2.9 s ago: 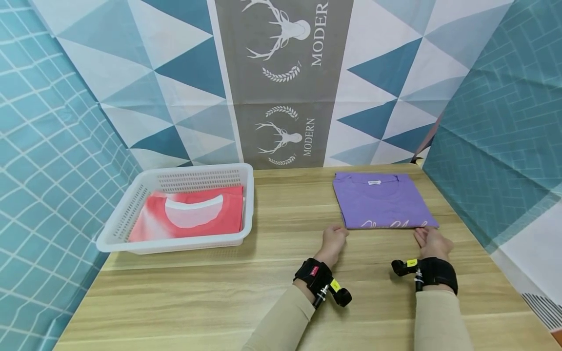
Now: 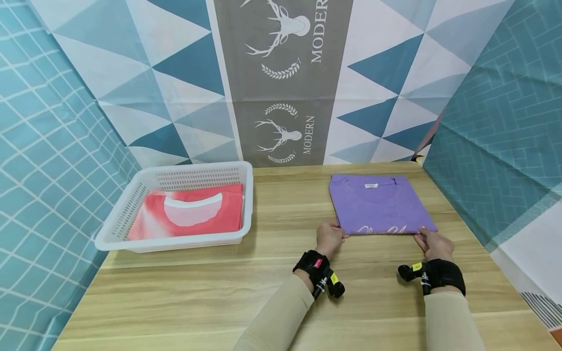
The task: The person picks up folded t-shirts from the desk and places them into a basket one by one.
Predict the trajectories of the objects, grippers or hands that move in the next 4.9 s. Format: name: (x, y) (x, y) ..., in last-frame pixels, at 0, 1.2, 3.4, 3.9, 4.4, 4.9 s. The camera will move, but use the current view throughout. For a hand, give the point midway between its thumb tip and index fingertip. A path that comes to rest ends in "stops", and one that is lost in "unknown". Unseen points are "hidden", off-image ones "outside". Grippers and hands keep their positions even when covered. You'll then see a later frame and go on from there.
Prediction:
folded purple t-shirt: (379, 205) (373, 215) (365, 230) (355, 239) (339, 249) (335, 254)
left hand: (339, 230) (329, 242) (317, 245) (307, 254) (290, 268) (285, 268)
right hand: (419, 231) (412, 247) (410, 250) (399, 259) (383, 269) (381, 264)

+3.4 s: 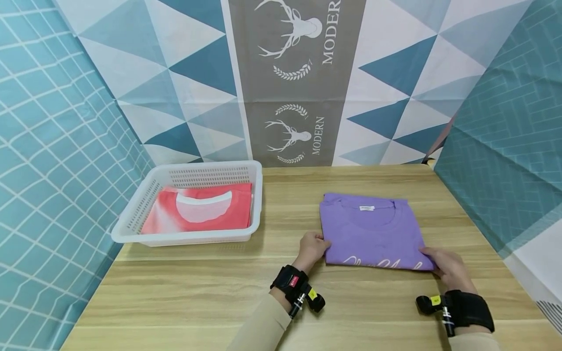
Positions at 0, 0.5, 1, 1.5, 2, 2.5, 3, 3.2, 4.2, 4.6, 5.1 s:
folded purple t-shirt: (373, 232) (363, 240) (347, 250) (342, 254) (341, 254) (339, 256) (326, 268) (318, 273) (310, 278) stops
left hand: (325, 245) (314, 253) (297, 267) (293, 266) (290, 242) (288, 243) (273, 255) (265, 259) (257, 247) (258, 248) (260, 252)
right hand: (419, 253) (407, 261) (391, 271) (389, 266) (387, 244) (380, 250) (364, 259) (359, 265) (343, 259) (342, 259) (343, 255)

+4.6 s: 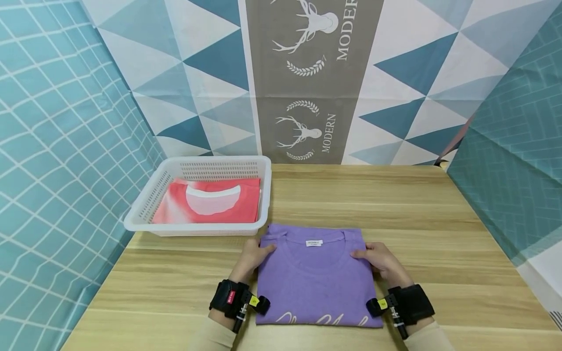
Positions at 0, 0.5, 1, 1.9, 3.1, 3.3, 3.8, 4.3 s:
folded purple t-shirt: (316, 276) (316, 275) (317, 275) (319, 274) (320, 264) (319, 262) (315, 258) (309, 252)
left hand: (265, 243) (267, 247) (270, 250) (270, 246) (263, 244) (260, 244) (254, 242) (247, 238)
right hand: (349, 258) (350, 254) (351, 250) (356, 251) (363, 249) (364, 248) (361, 245) (356, 242)

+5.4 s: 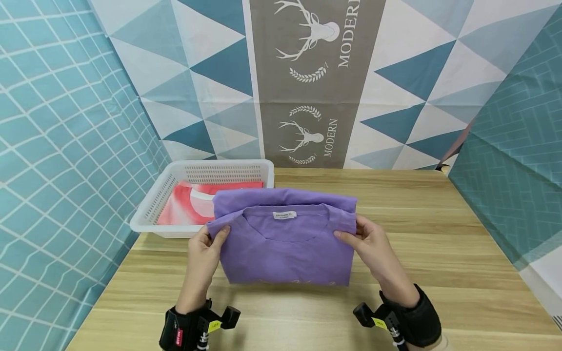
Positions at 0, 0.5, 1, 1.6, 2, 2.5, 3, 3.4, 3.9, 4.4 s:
folded purple t-shirt: (285, 238) (268, 230) (253, 222) (231, 208) (220, 194) (206, 179) (199, 167) (201, 179) (202, 187) (202, 193)
left hand: (222, 227) (204, 220) (188, 212) (162, 200) (146, 182) (132, 162) (126, 151) (134, 165) (139, 179) (142, 190)
right hand: (333, 227) (314, 219) (301, 212) (283, 199) (275, 184) (261, 170) (251, 162) (248, 172) (247, 180) (243, 187)

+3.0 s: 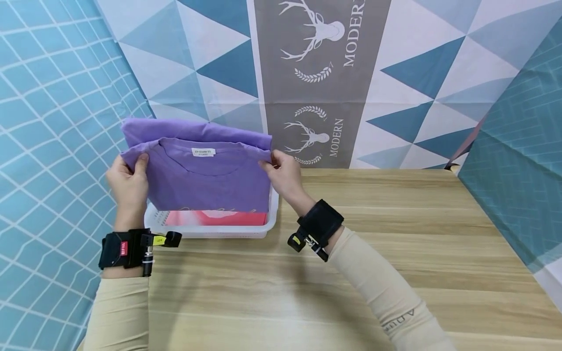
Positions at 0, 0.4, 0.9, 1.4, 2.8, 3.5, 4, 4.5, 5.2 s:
folded purple t-shirt: (205, 169) (207, 180) (208, 189) (208, 194) (215, 193) (225, 199) stops
left hand: (135, 153) (143, 167) (148, 180) (150, 191) (169, 193) (176, 205) (174, 219) (176, 219) (170, 200)
right hand: (257, 164) (254, 173) (253, 181) (249, 188) (247, 194) (237, 214) (241, 212) unknown

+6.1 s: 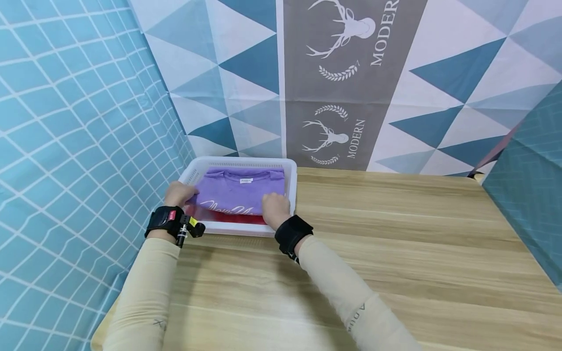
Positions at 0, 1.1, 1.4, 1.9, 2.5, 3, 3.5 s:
left hand: (185, 193) (177, 207) (186, 205) (193, 219) (206, 205) (284, 206) (330, 222)
right hand: (263, 209) (262, 214) (255, 218) (256, 224) (260, 215) (324, 220) (380, 228)

